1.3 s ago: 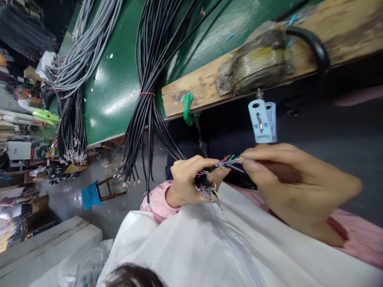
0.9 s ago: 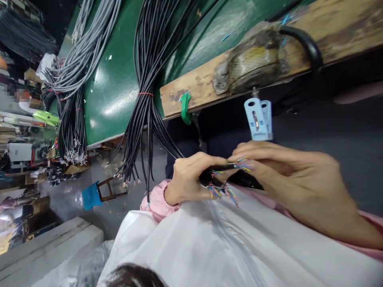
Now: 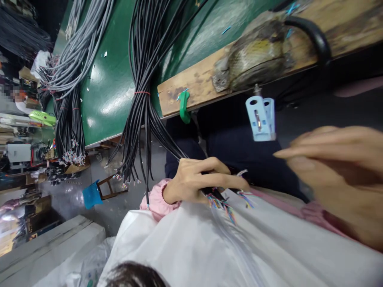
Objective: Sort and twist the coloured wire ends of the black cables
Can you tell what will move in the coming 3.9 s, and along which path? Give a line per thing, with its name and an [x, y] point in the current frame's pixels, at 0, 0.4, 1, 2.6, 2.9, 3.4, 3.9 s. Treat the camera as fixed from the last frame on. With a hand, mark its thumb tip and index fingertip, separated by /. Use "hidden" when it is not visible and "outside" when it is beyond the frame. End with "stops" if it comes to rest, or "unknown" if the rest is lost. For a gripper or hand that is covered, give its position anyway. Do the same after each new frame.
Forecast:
left hand: [244, 200]/[241, 186] [242, 204]/[249, 190] unknown
right hand: [268, 156]/[259, 166] [253, 164]/[244, 182] [264, 133]/[258, 145] [270, 168]/[275, 174] [252, 167]/[253, 170] [261, 151]/[266, 169] [271, 166]/[269, 175]

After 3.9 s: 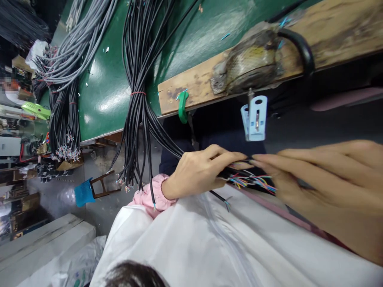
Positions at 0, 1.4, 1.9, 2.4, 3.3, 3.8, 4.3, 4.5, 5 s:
left hand: [223, 169]/[241, 157] [233, 193]/[244, 178] [227, 191]/[244, 190] [236, 187]/[233, 168] [272, 147]/[247, 152] [250, 172]/[246, 159] [220, 176]/[225, 161] [220, 173]/[223, 159] [215, 165]/[226, 153]
right hand: [260, 164]/[258, 172] [241, 168]/[237, 179] [257, 166]/[246, 171] unknown

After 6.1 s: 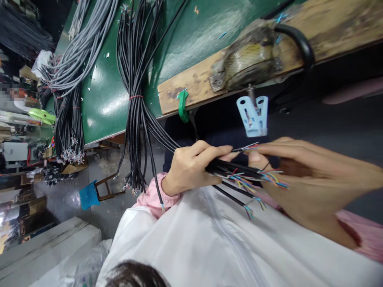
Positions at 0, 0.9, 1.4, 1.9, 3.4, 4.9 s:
left hand: [222, 154]/[224, 148] [227, 166]/[234, 156] [236, 178]/[229, 165] [231, 167]/[235, 153] [258, 168]/[230, 153] [230, 175]/[235, 166]
right hand: [244, 150]/[242, 157] [258, 162]/[250, 168] [247, 156]/[242, 159] [238, 165]/[239, 168] [274, 92]/[218, 122] [225, 183]/[228, 185]

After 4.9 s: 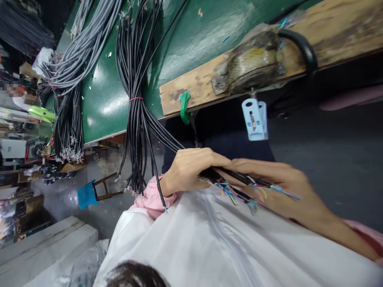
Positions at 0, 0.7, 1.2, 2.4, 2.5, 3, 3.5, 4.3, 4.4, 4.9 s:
left hand: [232, 178]/[236, 169] [240, 178]/[255, 164] [229, 169]/[226, 165] [235, 197]/[239, 185] [234, 196]/[226, 185] [243, 187]/[247, 174] [277, 180]/[274, 154] [224, 177]/[236, 163] [225, 178]/[234, 162] [227, 170]/[231, 159]
right hand: [227, 186]/[229, 188] [260, 177]/[265, 182] [245, 157]/[252, 167] [246, 169]/[233, 183] [248, 170]/[234, 185] unknown

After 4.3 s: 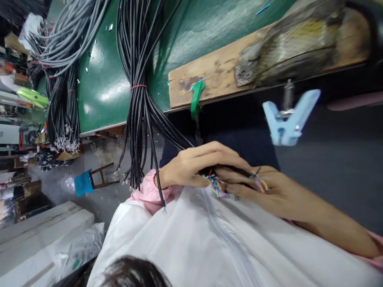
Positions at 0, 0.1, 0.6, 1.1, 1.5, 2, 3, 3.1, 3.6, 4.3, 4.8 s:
left hand: [227, 177]/[241, 163] [227, 178]/[239, 162] [230, 170]/[236, 159] [231, 174]/[249, 171] [231, 172]/[242, 154] [242, 194]/[240, 178] [281, 167]/[247, 160] [289, 166]/[247, 158] [269, 163]/[252, 158] [225, 162]/[240, 156] [229, 158]/[253, 149]
right hand: [224, 186]/[218, 194] [225, 181]/[220, 185] [254, 172]/[260, 172] [273, 177]/[266, 180] [253, 160]/[256, 175] [270, 159]/[265, 172] [304, 93]/[256, 119] [306, 91]/[257, 118] [312, 108]/[256, 133] [248, 162]/[246, 166] [255, 160]/[261, 164]

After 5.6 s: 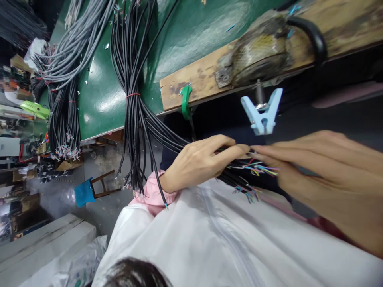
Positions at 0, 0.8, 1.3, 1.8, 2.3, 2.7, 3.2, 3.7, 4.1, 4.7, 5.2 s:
left hand: [224, 151]/[243, 148] [218, 166]/[233, 154] [223, 158]/[226, 156] [222, 151]/[224, 157] [223, 153]/[227, 158] [225, 148]/[224, 155] [234, 160]/[242, 143] [223, 177]/[229, 177] [221, 175]/[228, 177] [217, 167]/[233, 159] [255, 149]/[241, 150]
right hand: [261, 155]/[249, 164] [244, 155]/[238, 164] [232, 148]/[231, 147] [237, 146]/[239, 142] [235, 144]/[240, 141] [232, 145]/[230, 140] [236, 145]/[237, 154] [244, 156]/[228, 161] [262, 161]/[247, 170] [255, 157]/[246, 165] [295, 82]/[232, 115]

